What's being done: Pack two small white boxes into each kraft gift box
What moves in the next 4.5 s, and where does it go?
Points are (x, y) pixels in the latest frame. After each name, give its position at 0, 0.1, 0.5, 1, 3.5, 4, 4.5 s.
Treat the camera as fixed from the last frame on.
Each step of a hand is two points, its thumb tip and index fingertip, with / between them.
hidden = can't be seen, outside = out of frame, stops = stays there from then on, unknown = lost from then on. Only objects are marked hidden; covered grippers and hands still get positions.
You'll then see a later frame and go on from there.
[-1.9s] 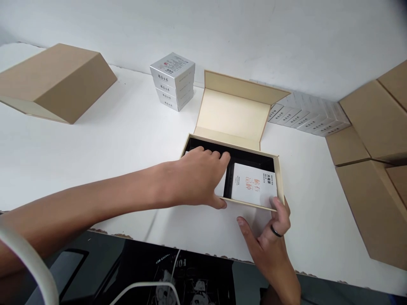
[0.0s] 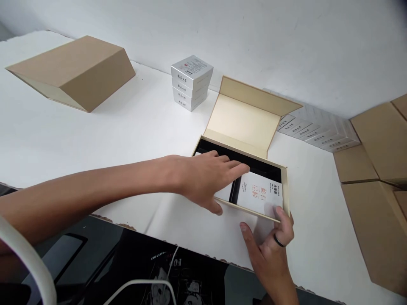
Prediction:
kraft gift box: (243, 171) (243, 171) (230, 171) (233, 175) (43, 35) (25, 28) (7, 19)
left hand: (223, 211)/(246, 174) (219, 208)/(243, 174) (174, 196)/(190, 186) (173, 211)/(191, 191) (47, 78)/outside (46, 68)/outside (49, 84)/(4, 65)
right hand: (241, 224)/(275, 207) (241, 225)/(276, 207) (310, 171)/(341, 126) (294, 102)/(282, 113) unknown

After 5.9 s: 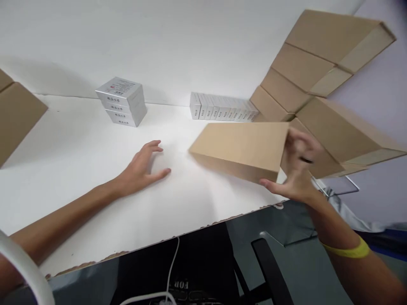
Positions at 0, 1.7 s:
kraft gift box: (243, 150) (192, 159)
left hand: (169, 171)/(164, 154) (120, 158)/(120, 166)
right hand: (249, 181)/(274, 136) (228, 191)/(241, 166)

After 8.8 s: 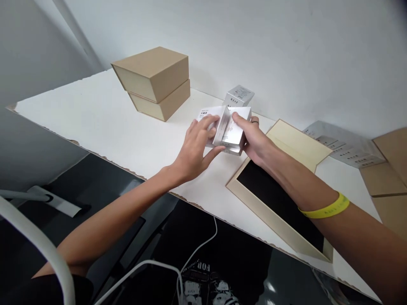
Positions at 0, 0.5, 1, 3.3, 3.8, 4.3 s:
stack of small white boxes: (226, 129) (217, 143) (219, 146) (211, 138) (200, 105) (204, 103)
left hand: (223, 148)/(220, 134) (208, 162)/(211, 151) (207, 164)/(199, 141) (203, 158)/(202, 125) (204, 122)/(209, 97) (217, 123)/(219, 105)

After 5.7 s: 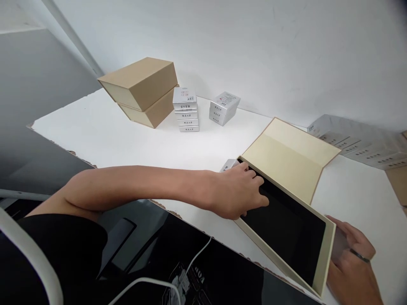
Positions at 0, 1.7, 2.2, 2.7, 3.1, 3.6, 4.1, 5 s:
kraft gift box: hidden hidden (284, 217) (286, 210) (288, 204) (277, 201) (285, 214) (285, 200)
small white box: (225, 103) (263, 211) (249, 210) (260, 214) (258, 212) stops
small white box: (223, 113) (223, 113) (223, 113) (223, 113) (223, 113) (228, 107) (291, 181) (289, 205)
left hand: (243, 211)/(253, 204) (257, 231)/(278, 217) (235, 227)/(264, 211) (267, 237)/(272, 211) (302, 253)/(286, 214) (228, 122)/(220, 98) (282, 187)/(330, 151) (277, 219)/(278, 194)

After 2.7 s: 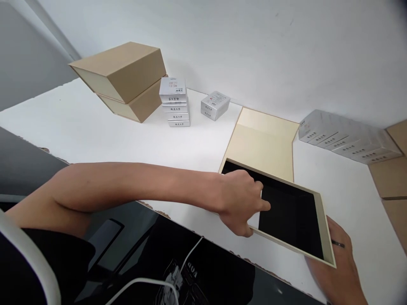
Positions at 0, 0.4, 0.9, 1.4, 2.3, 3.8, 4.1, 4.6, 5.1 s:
kraft gift box: (276, 206) (277, 201) (268, 197) (274, 211) (275, 197) (269, 201) (270, 200) (268, 198) (269, 194)
small white box: (215, 103) (215, 103) (219, 100) (281, 180) (280, 202) (287, 220) stops
small white box: (214, 114) (214, 114) (214, 114) (214, 114) (214, 114) (230, 127) (242, 144) (236, 141) (243, 195)
left hand: (256, 235)/(262, 208) (290, 252)/(275, 212) (220, 117)/(212, 91) (272, 186)/(322, 148) (266, 218)/(268, 192) (229, 150)/(230, 115) (228, 159)/(233, 137) (227, 153)/(233, 126) (224, 213)/(244, 169)

